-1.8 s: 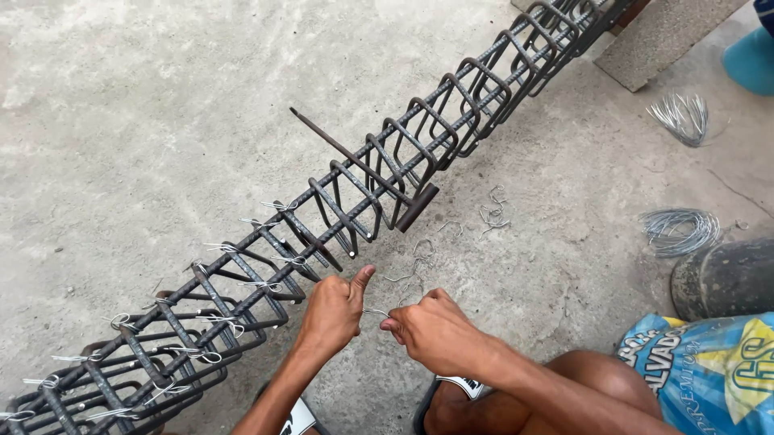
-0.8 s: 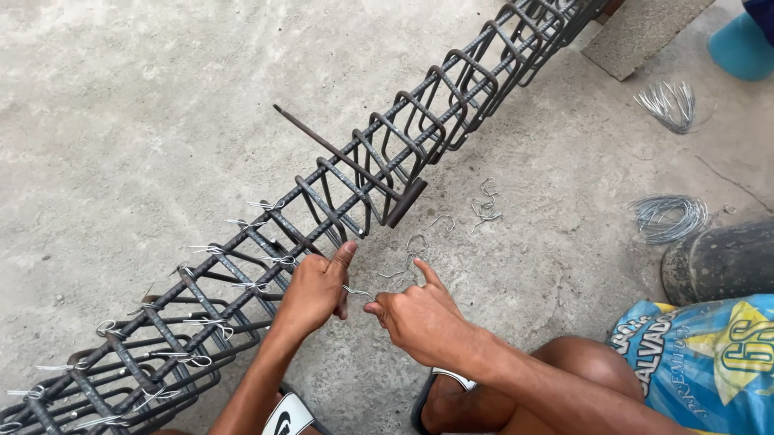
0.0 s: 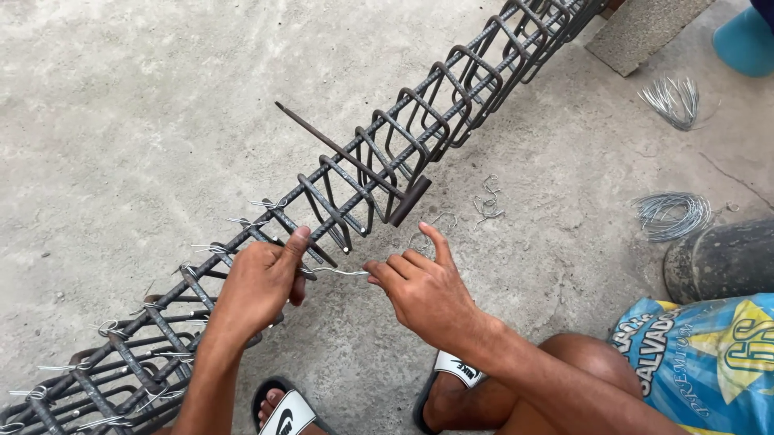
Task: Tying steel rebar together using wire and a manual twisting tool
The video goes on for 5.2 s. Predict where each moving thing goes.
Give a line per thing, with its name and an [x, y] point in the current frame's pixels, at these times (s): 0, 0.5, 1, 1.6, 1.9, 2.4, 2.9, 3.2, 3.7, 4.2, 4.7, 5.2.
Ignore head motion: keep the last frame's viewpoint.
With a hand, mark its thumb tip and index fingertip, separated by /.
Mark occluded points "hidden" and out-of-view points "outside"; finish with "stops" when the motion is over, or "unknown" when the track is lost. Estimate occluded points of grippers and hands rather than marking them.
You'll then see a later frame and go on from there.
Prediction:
short folded silver tie wire: [342, 272] [361, 273] [365, 281] [368, 287] [366, 297] [368, 270] [414, 206] [382, 239] [378, 236] [360, 245] [346, 249] [350, 251]
left hand: [308, 236]/[303, 303] [335, 274]/[328, 300] [347, 286]/[334, 318] [353, 293]/[342, 321] [351, 303]/[342, 336] [357, 276]/[343, 301] [244, 227]/[231, 233] [271, 240]/[265, 245] [314, 243]/[305, 255] [340, 235]/[319, 246] [320, 234]/[303, 241] [309, 231]/[304, 239]
right hand: [370, 276]/[374, 267] [384, 270]/[387, 269] [389, 276]/[397, 279] [383, 284]/[391, 289] [382, 291]/[388, 299] [380, 262]/[390, 273] [444, 220]/[440, 228] [413, 245]/[409, 255] [408, 245]/[409, 256] [371, 253]/[377, 266] [356, 255]/[353, 264] [358, 254]/[356, 266]

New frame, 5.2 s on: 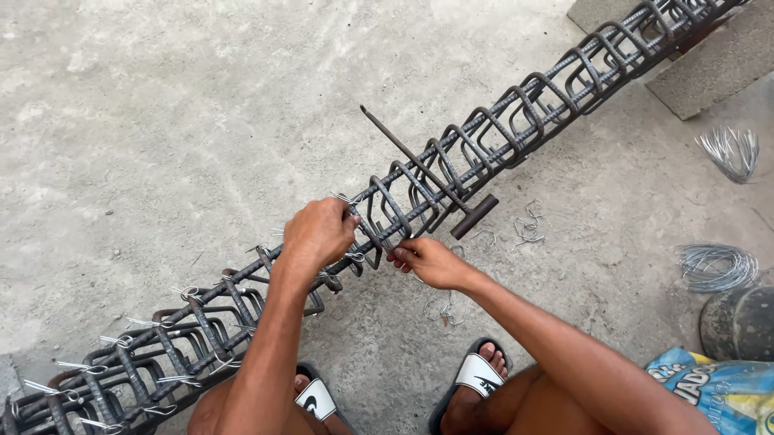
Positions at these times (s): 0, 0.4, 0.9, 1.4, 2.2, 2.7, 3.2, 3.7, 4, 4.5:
T-handled metal hook twisting tool: [426, 170] [426, 170] [426, 170] [426, 170] [426, 170] [426, 170] [420, 164] [423, 161] [456, 216] [449, 367]
left hand: [353, 225]/[346, 232] [349, 226]/[337, 233] [348, 231]/[334, 235] [378, 260]/[382, 264] [389, 253]/[366, 241] [386, 239]/[365, 239] [377, 234]/[366, 238] [383, 225]/[363, 220] [384, 224]/[361, 215] [371, 213]/[362, 221]
right hand: [395, 254]/[391, 265] [391, 249]/[390, 264] [393, 251]/[397, 269] [390, 242]/[396, 265] [393, 240]/[401, 261] [395, 234]/[407, 256] [455, 185]/[462, 183] [438, 185]/[441, 177] [484, 240]/[480, 230] [496, 379]/[486, 355]

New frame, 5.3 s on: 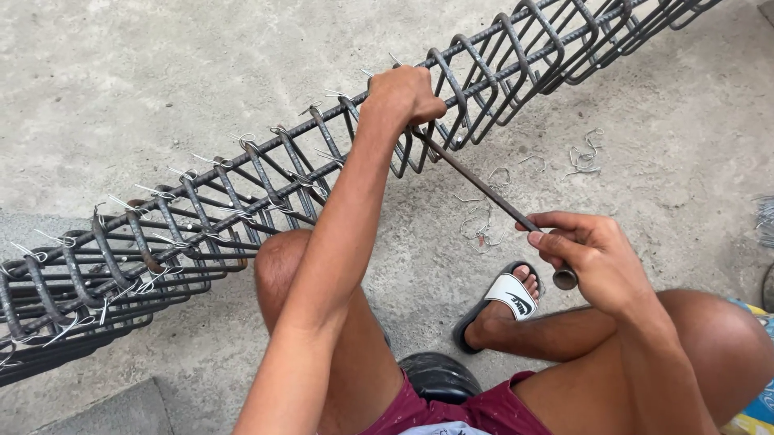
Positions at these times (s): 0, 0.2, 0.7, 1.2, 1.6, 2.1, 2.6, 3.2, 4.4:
T-handled metal hook twisting tool: [492, 196] [495, 196] [496, 200] [501, 197] [486, 206] [491, 201] [501, 187] [508, 183] [524, 178]
left hand: [418, 111]/[416, 115] [421, 110]/[417, 113] [418, 105]/[411, 111] [422, 106]/[414, 112] [420, 105]/[414, 112] [438, 107]/[411, 104] [430, 110]/[410, 108] [436, 106]/[408, 102] [423, 98]/[428, 100]
right hand: [537, 241]/[523, 230] [546, 233]/[526, 226] [557, 245]/[530, 240] [564, 221]/[524, 222] [530, 273]/[513, 238] [530, 255]/[534, 244] [537, 218]/[557, 221] [556, 217]/[526, 172] [554, 221]/[560, 176]

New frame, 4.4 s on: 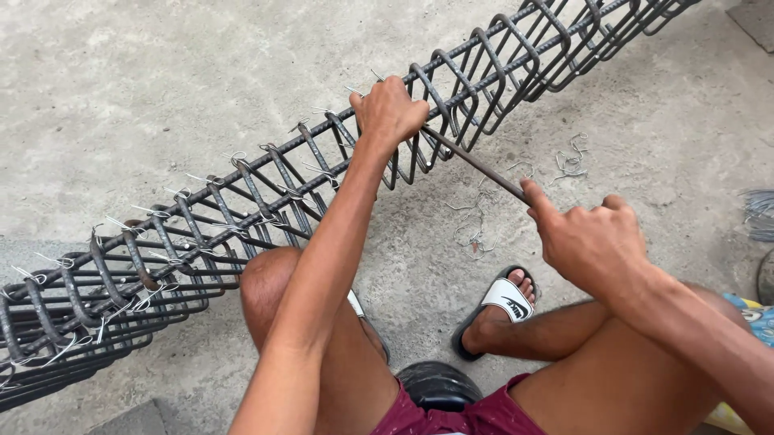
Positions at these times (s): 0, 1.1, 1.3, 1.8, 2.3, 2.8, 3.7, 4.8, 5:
T-handled metal hook twisting tool: [499, 180] [485, 191] [487, 192] [475, 189] [461, 194] [475, 186] [456, 109] [416, 115] [404, 119]
short folded silver tie wire: hidden [426, 124] [426, 120] [418, 121] [415, 127] [416, 126] [417, 147] [418, 156] [419, 157]
left hand: [405, 109]/[409, 110] [408, 114]/[408, 112] [412, 109]/[408, 113] [412, 108]/[409, 107] [406, 110]/[406, 107] [411, 113]/[407, 110] [399, 146]/[403, 142] [406, 151]/[406, 139] [407, 149]/[404, 138]
right hand: [533, 221]/[537, 177] [512, 220]/[512, 244] [508, 222]/[511, 248] [493, 209]/[505, 242] [472, 209]/[483, 237] [492, 210]/[502, 238] [457, 152]/[461, 172] [414, 162]/[416, 149] [419, 162]/[418, 153]

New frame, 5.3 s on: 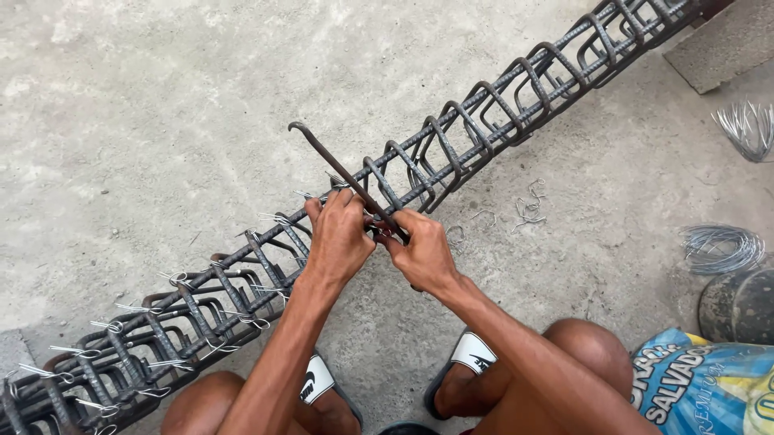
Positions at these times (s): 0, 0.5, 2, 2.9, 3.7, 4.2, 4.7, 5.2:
T-handled metal hook twisting tool: [364, 195] [369, 193] [404, 172] [413, 169] [480, 164] [463, 184] [451, 177] [440, 181]
left hand: [376, 221]/[368, 215] [377, 219]/[373, 218] [394, 228]/[367, 210] [384, 224]/[369, 201] [391, 259]/[371, 247] [409, 299]/[409, 276] [419, 298]/[418, 292] [438, 302]/[434, 303]
right hand: [380, 239]/[382, 233] [379, 236]/[382, 230] [413, 221]/[396, 208] [418, 216]/[404, 204] [481, 201]/[466, 213] [468, 222]/[469, 237] [452, 217]/[459, 231] [445, 215]/[454, 230]

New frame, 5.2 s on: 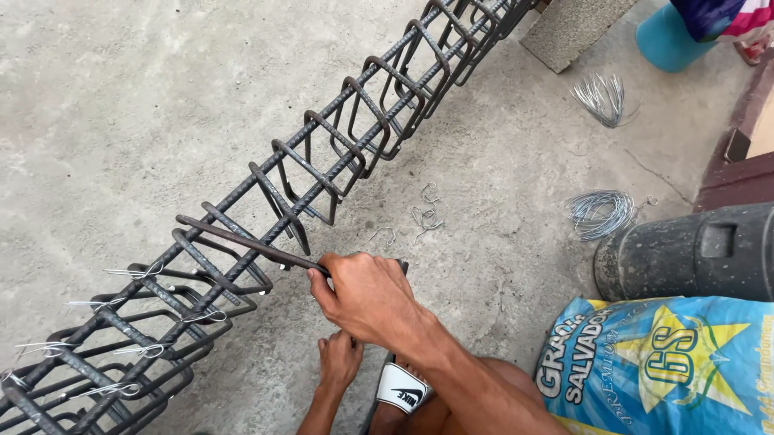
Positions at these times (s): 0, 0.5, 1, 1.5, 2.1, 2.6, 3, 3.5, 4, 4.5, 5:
T-handled metal hook twisting tool: [278, 254] [267, 249] [259, 233] [264, 214] [272, 203] [225, 213] stops
short folded silver tie wire: hidden [353, 343] [329, 392] [312, 377] [316, 343] [288, 333] [260, 323] [239, 338] [218, 394] [213, 365] [237, 358]
left hand: [358, 341]/[355, 342] [362, 345]/[364, 342] [346, 397]/[322, 414] [327, 390]/[304, 405] [325, 356]/[316, 370] [202, 299]/[206, 316] [228, 298]/[232, 311] [220, 318]/[244, 290] [212, 380]/[241, 343] [200, 369]/[225, 343] [223, 342]/[272, 307]
right hand: [316, 273]/[334, 286] [304, 259]/[317, 268] [289, 239]/[290, 233] [303, 222]/[307, 217] [307, 205]/[304, 199] [245, 309]/[264, 298] [243, 382]/[278, 319] [251, 354]/[279, 335] [230, 431]/[267, 407] [217, 428]/[278, 391] [237, 400]/[278, 393]

